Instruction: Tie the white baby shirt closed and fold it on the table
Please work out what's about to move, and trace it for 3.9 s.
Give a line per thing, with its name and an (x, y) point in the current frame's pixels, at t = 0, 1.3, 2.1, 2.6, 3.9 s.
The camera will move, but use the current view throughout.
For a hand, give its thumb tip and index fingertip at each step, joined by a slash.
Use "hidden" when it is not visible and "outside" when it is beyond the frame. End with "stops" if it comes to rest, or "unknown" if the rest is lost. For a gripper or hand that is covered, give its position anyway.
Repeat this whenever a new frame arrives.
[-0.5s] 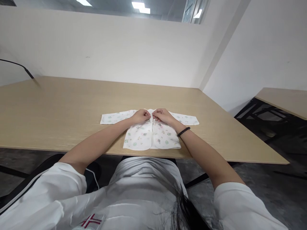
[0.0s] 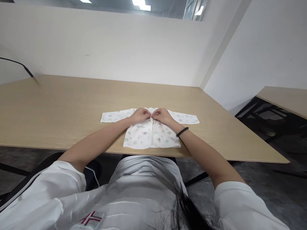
left hand: (151, 117)/(150, 118) (150, 119)/(149, 120) (151, 118)/(150, 119) (150, 117)/(151, 118) (152, 124)/(150, 125)
right hand: (152, 118)/(153, 117) (154, 118)/(158, 118) (153, 116)/(155, 115) (151, 127)/(156, 125) (156, 124)/(155, 124)

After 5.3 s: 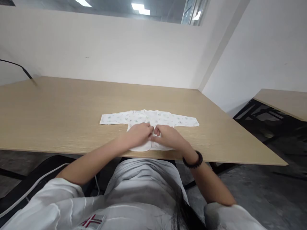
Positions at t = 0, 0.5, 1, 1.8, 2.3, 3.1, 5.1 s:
white patterned baby shirt: (151, 127) (152, 127) (152, 127) (152, 127) (152, 127) (150, 137) (148, 131)
left hand: (149, 136)/(150, 137) (150, 135)/(151, 137) (150, 135)/(151, 137) (152, 134)/(153, 136) (151, 133)/(151, 136) (130, 129)/(130, 122) unknown
right hand: (151, 138)/(156, 136) (155, 138)/(155, 138) (156, 137)/(154, 137) (155, 136)/(155, 138) (156, 135)/(156, 137) (180, 137)/(175, 128) (183, 124)/(187, 115)

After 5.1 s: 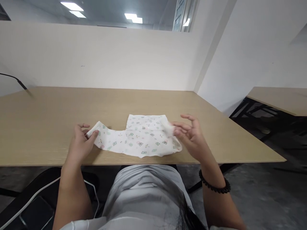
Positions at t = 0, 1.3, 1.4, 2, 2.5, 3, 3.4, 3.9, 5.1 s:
white patterned baby shirt: (146, 136) (148, 135) (148, 135) (147, 151) (147, 153) (149, 140) (147, 138) (149, 139) (152, 139)
right hand: (181, 128)/(184, 118) (160, 144)/(159, 137) (161, 145)/(160, 136) (179, 173)/(166, 153) (183, 163)/(168, 156) (177, 141)/(173, 142) (170, 139)/(171, 131) (168, 138)/(172, 127) (171, 153)/(175, 133)

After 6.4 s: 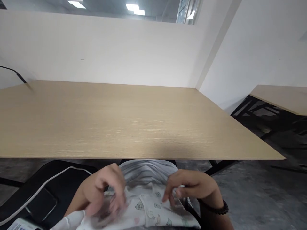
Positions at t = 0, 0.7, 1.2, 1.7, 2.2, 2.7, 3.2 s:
white patterned baby shirt: (145, 208) (143, 205) (150, 171) (148, 173) (149, 173) (143, 172) (151, 171)
left hand: (99, 221)/(125, 211) (146, 187)/(143, 191) (140, 166)/(136, 171) (144, 168)/(152, 162) (151, 170)/(155, 170) (139, 159)/(138, 161) (144, 165)/(151, 163)
right hand: (178, 200)/(162, 206) (147, 188)/(148, 190) (175, 157)/(174, 156) (153, 164)/(153, 164) (155, 164)/(154, 163) (151, 177)/(151, 173) (161, 157)/(158, 159)

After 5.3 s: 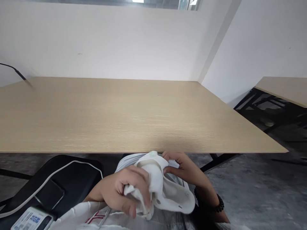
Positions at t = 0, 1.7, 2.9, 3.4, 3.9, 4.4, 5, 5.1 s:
white patterned baby shirt: (156, 182) (145, 128) stops
left hand: (135, 218)/(148, 207) (132, 97)/(122, 103) (144, 111)/(143, 112) (144, 113)/(145, 115) (144, 113)/(145, 114) (147, 113)/(145, 113) (145, 114)/(144, 114) (145, 115)/(145, 115)
right hand: (161, 171)/(163, 169) (176, 94)/(178, 96) (154, 114)/(157, 114) (148, 114)/(148, 114) (148, 112)/(147, 115) (146, 116)/(147, 116) (148, 113)/(148, 114) (147, 112)/(148, 113)

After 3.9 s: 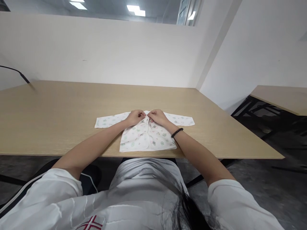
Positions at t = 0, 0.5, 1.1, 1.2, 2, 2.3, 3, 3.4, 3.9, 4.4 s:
left hand: (145, 118)/(146, 118) (148, 117)/(146, 118) (146, 119)/(145, 118) (146, 119)/(145, 120) (150, 127)/(145, 128) (150, 128)/(146, 128) (148, 128)/(146, 128) (147, 126)/(143, 128) (146, 125)/(143, 125) (146, 131)/(144, 132)
right hand: (149, 116)/(148, 119) (147, 121)/(148, 120) (149, 118)/(148, 119) (148, 116)/(149, 118) (151, 127)/(151, 127) (152, 127)/(152, 126) (150, 127)/(150, 126) (150, 129)/(150, 127) (150, 125)/(151, 124) (151, 132)/(154, 130)

